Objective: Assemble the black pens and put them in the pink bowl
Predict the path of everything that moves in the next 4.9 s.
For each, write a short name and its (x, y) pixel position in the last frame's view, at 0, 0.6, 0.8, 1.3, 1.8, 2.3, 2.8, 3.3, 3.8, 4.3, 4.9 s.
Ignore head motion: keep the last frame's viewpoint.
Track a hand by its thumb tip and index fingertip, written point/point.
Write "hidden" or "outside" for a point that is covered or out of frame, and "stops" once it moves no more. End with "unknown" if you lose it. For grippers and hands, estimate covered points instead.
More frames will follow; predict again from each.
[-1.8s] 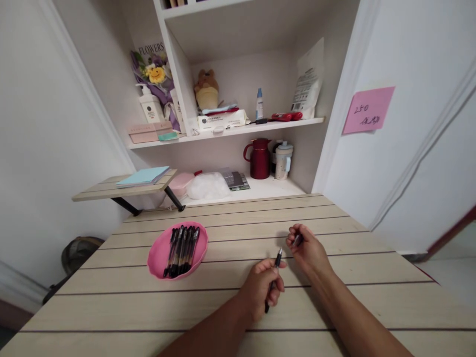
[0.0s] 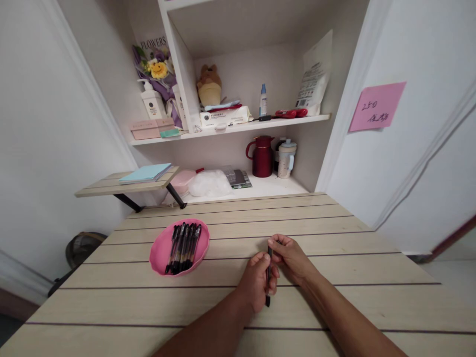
black pen body: (269, 277) (272, 273) (274, 268) (280, 263) (290, 258) (292, 251) (292, 253) stops
clear and black pen cap: hidden hidden (287, 251) (297, 238) (329, 208) (325, 202) (324, 202) (324, 202) (318, 202) (320, 203) (323, 204)
left hand: (268, 254)/(274, 260) (273, 250)/(279, 258) (274, 249)/(281, 257) (280, 244)/(287, 252) (288, 241)/(296, 248) (289, 240)/(299, 249) stops
right hand: (270, 240)/(271, 246) (275, 238)/(274, 245) (279, 232)/(272, 236) (291, 221)/(288, 219) (326, 210)/(325, 210) (324, 203)/(323, 205) (324, 203)/(324, 206) (324, 202)/(323, 205) (316, 204)/(316, 205) (324, 206)/(330, 210) (313, 196)/(318, 199)

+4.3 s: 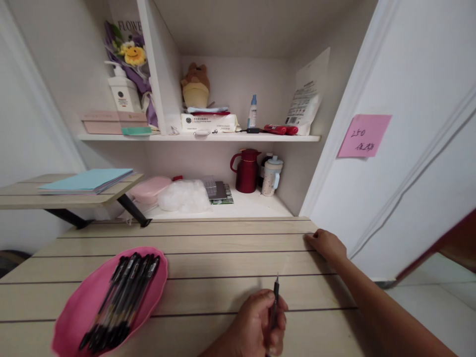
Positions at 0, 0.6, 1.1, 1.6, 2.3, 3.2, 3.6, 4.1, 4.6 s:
black pen body: (274, 315) (274, 314) (273, 313) (273, 317) (272, 323) stops
clear and black pen cap: (304, 231) (307, 232) (304, 234) (305, 232) (310, 238) (314, 243) stops
right hand: (309, 236)/(314, 240) (297, 221)/(302, 225) (298, 224)/(302, 226) (304, 236)/(312, 236) (311, 240)/(316, 244) (327, 254)/(329, 254) (326, 254)/(327, 255) (324, 253)/(325, 254) (322, 246)/(325, 248)

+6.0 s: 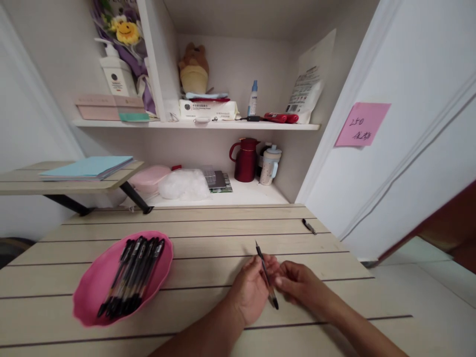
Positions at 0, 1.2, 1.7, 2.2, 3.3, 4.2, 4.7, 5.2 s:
black pen body: (267, 277) (305, 229) stops
clear and black pen cap: hidden hidden hidden hidden hidden (265, 281) (281, 272) (269, 280)
left hand: (259, 256)/(265, 259) (262, 260)/(269, 259) (263, 260)/(270, 260) (281, 281)/(284, 284) (129, 269)/(127, 265) (262, 312)/(263, 304) (256, 315)/(259, 302) (250, 300)/(254, 303)
right hand: (276, 277)/(281, 282) (311, 239)/(315, 244) (314, 241)/(320, 245) (290, 326)/(297, 341) outside (263, 264)/(255, 278) (269, 266)/(266, 271) (252, 279)/(252, 280)

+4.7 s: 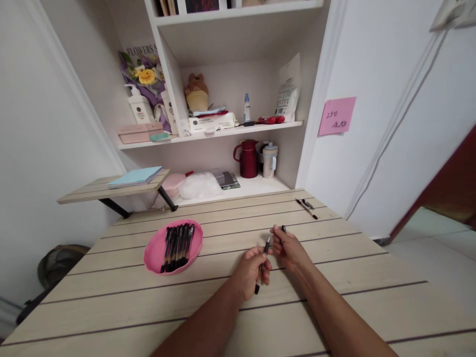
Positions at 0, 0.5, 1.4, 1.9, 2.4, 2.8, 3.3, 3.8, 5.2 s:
clear and black pen cap: (283, 230) (276, 235) (272, 238) (276, 237) (282, 234) (283, 224) (291, 213) (285, 201) (289, 204)
left hand: (268, 255)/(271, 252) (264, 248)/(267, 253) stops
right hand: (274, 226)/(273, 232) (263, 234)/(264, 239) (262, 238)/(266, 245) (265, 236)/(264, 239) (269, 231)/(268, 230) (275, 227)/(277, 232) (295, 219)/(293, 220) (290, 210)/(289, 206) (296, 210)/(297, 211)

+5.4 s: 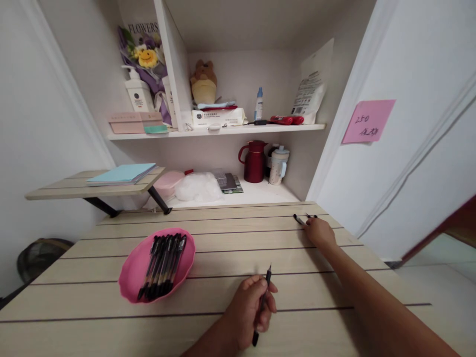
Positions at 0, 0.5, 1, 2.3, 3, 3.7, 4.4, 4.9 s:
black pen body: (263, 305) (263, 304) (263, 304) (263, 293) (263, 294) (263, 276) (303, 227) (304, 226)
left hand: (266, 280)/(273, 290) (267, 279)/(273, 290) (266, 280)/(273, 289) (262, 274)/(267, 273) (262, 274)/(267, 273) (258, 270)/(258, 262) (260, 272)/(264, 267) (262, 273)/(264, 267)
right hand: (304, 226)/(307, 229) (301, 224)/(306, 227) (301, 224)/(304, 227) (307, 229)/(311, 233) (307, 228)/(308, 230) (276, 306)/(286, 311) (306, 233)/(307, 235) (307, 232)/(309, 236)

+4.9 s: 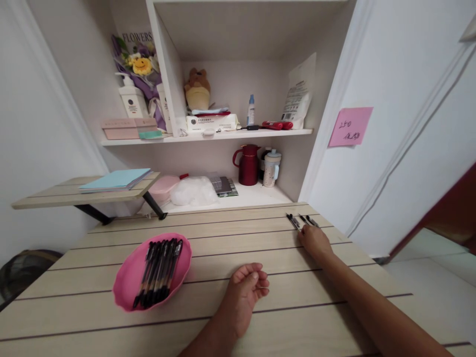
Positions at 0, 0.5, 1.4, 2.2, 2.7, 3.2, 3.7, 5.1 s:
right hand: (300, 233)/(302, 236) (302, 232)/(303, 236) (303, 226)/(305, 229) (303, 225)/(305, 228) (304, 233)/(308, 238) (304, 233)/(308, 237) (291, 260)/(294, 267) (243, 292)/(253, 307)

